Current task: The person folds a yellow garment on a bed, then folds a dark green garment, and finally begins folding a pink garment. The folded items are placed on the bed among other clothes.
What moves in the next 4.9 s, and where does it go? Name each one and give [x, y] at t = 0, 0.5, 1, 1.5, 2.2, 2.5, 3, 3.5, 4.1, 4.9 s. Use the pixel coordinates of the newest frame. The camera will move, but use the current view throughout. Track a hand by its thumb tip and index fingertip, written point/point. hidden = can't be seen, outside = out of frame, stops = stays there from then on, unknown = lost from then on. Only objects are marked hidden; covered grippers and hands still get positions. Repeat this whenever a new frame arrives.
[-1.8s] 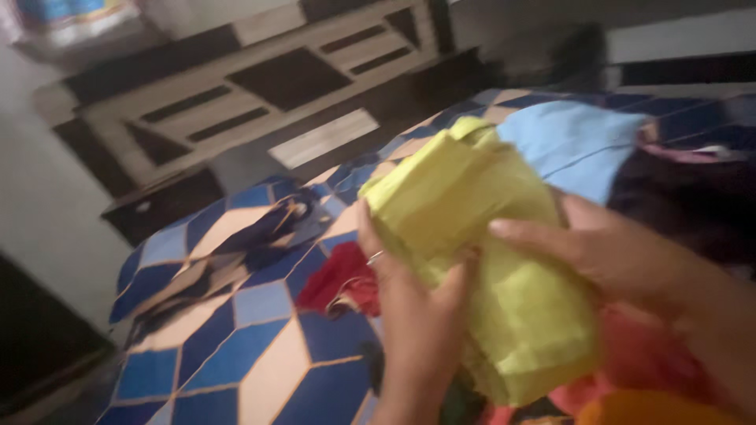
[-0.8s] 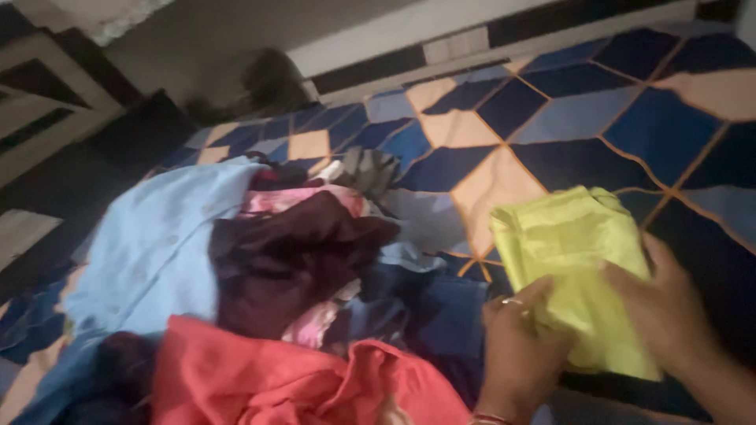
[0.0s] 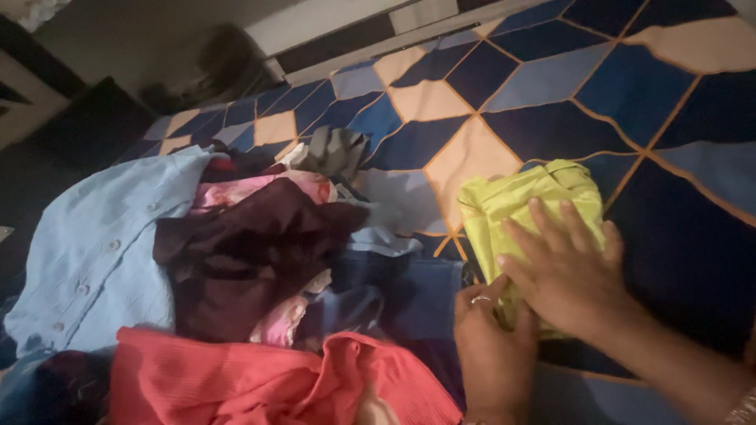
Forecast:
yellow folded garment: [532, 236] [522, 237] [523, 251] [536, 230] hidden hidden hidden hidden hidden hidden
left hand: [525, 302]/[502, 279] [519, 307]/[523, 317] [513, 305]/[511, 315] [443, 267]/[441, 268] outside outside outside outside outside unknown
right hand: [506, 262]/[510, 216] [506, 260]/[501, 222] [490, 244]/[504, 195] [464, 240]/[486, 186] outside outside outside outside outside unknown

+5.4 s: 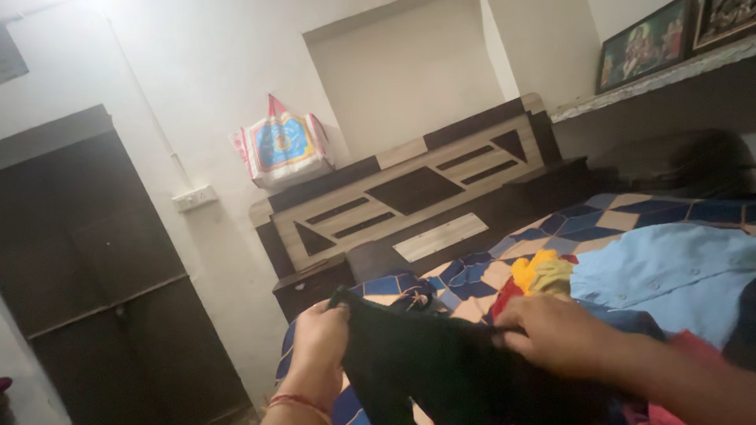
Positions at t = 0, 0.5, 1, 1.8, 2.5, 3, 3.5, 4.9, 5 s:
dark green leggings: [443, 366] [422, 378] [394, 408] outside outside outside outside [499, 382] [505, 380]
left hand: [346, 303]/[355, 301] [327, 286]/[331, 283] [361, 283]/[370, 285] [431, 380]/[438, 377] outside outside/[434, 423] [413, 420]/[415, 411] [391, 356]/[394, 355] [396, 353]/[402, 354]
right hand: [498, 343]/[495, 333] [469, 340]/[465, 345] [491, 423]/[488, 412] outside outside [531, 417]/[533, 414] [555, 382]/[546, 373] [573, 330]/[565, 323] [574, 331]/[559, 322]

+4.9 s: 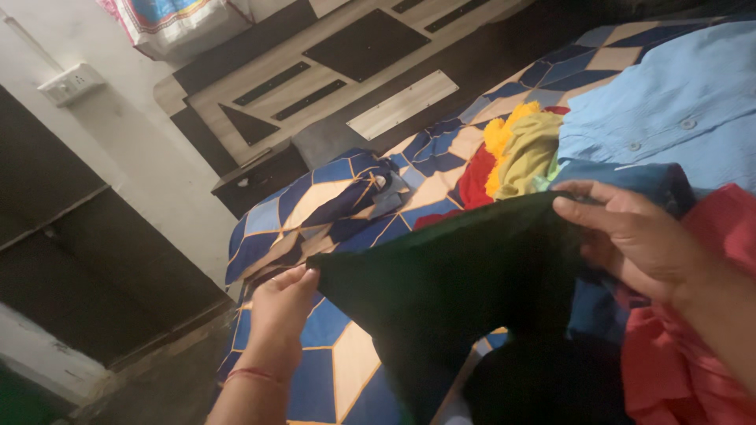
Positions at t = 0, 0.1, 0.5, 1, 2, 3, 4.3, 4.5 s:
dark green leggings: [455, 295] [463, 293] [467, 306] [517, 345] [480, 336] [498, 334] [348, 254] [312, 252]
left hand: [315, 269]/[320, 267] [318, 265]/[329, 265] [327, 248]/[332, 242] [472, 255]/[464, 255] [377, 262]/[371, 267] [469, 247]/[478, 240] [280, 316]/[307, 302] [261, 314]/[290, 298]
right hand: [563, 202]/[549, 193] [565, 202]/[541, 193] [571, 199]/[553, 194] [487, 262]/[486, 255] [533, 246]/[524, 238] [473, 263]/[462, 236] [48, 28]/outside outside

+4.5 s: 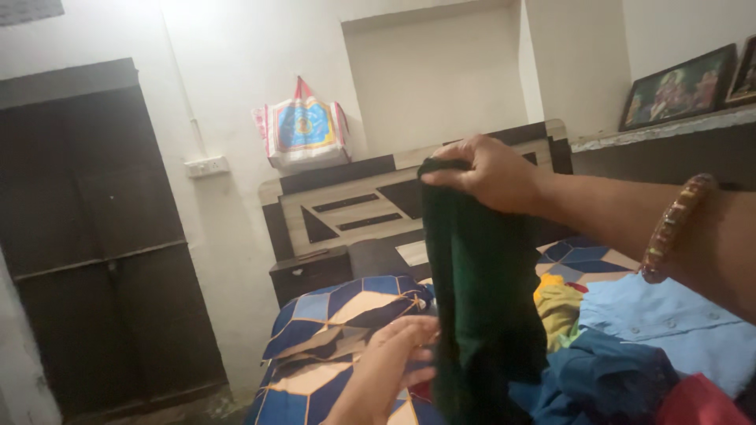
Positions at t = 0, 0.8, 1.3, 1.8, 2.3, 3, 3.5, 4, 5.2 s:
dark green leggings: [487, 301] [522, 308] [497, 285] [528, 298] [531, 308] [534, 304] [526, 303] [479, 347] outside
left hand: [418, 333]/[430, 331] [508, 364]/[518, 353] [431, 316]/[446, 321] [496, 355]/[504, 357] [501, 369]/[510, 378] [507, 368]/[518, 368] [484, 394]/[489, 380] outside outside
right hand: [425, 181]/[428, 161] [430, 215]/[427, 216] [463, 162]/[463, 157] [461, 157]/[458, 150] [441, 173]/[440, 164] [468, 167]/[473, 145] [485, 155]/[489, 139] [498, 235]/[500, 234] outside

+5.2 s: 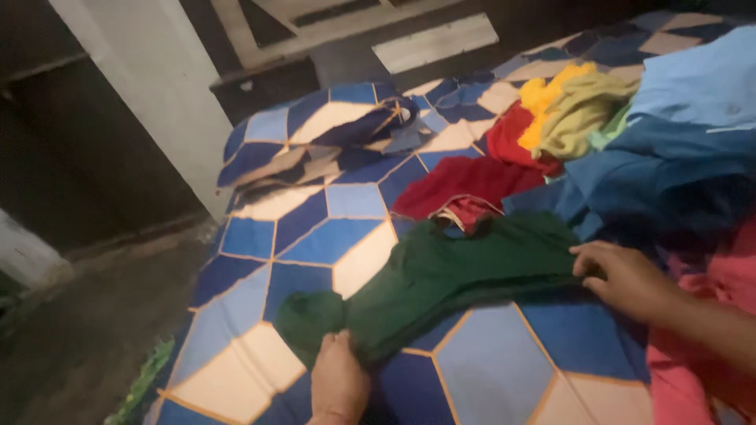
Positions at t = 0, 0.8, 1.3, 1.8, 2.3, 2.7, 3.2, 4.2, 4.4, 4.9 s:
dark green leggings: [443, 274] [434, 277] [421, 282] [426, 279] [418, 276] [417, 281] [401, 287] [391, 299] [392, 300] [369, 311]
left hand: [350, 357]/[352, 335] [280, 341]/[286, 333] [290, 329]/[292, 330] [304, 329]/[314, 329] [200, 365]/[204, 368] [226, 363]/[221, 381] [197, 387]/[185, 394] [213, 420]/outside [211, 415]/outside [172, 402]/[173, 410]
right hand: [587, 281]/[581, 269] [461, 361]/[450, 346] [310, 349]/[299, 309] [335, 313]/[325, 313] [371, 303]/[370, 301] [345, 308]/[341, 306] [324, 314]/[308, 293] [314, 413]/[288, 414] [316, 394]/[285, 398] outside/[275, 379]

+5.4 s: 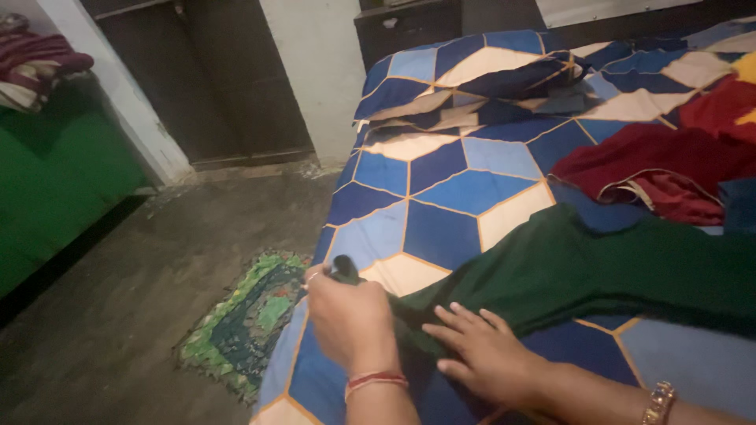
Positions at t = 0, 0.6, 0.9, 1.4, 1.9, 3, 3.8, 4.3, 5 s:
dark green leggings: [561, 269] [597, 269] [600, 267] [607, 266] [603, 272] [658, 258] [660, 269] [683, 277] [658, 277]
left hand: [355, 285]/[328, 273] [504, 290]/[464, 276] [433, 304]/[420, 296] [420, 304]/[399, 321] [401, 309]/[400, 320] [517, 234]/[491, 232] [535, 287]/[494, 286] [598, 227]/[562, 220] [611, 251]/[591, 227]
right hand: [445, 367]/[427, 327] [494, 265]/[473, 290] [490, 285]/[480, 246] [455, 344]/[447, 334] [461, 384]/[449, 382] [566, 196]/[510, 232] [564, 260]/[560, 240] [608, 218]/[560, 232] [621, 287]/[619, 249]

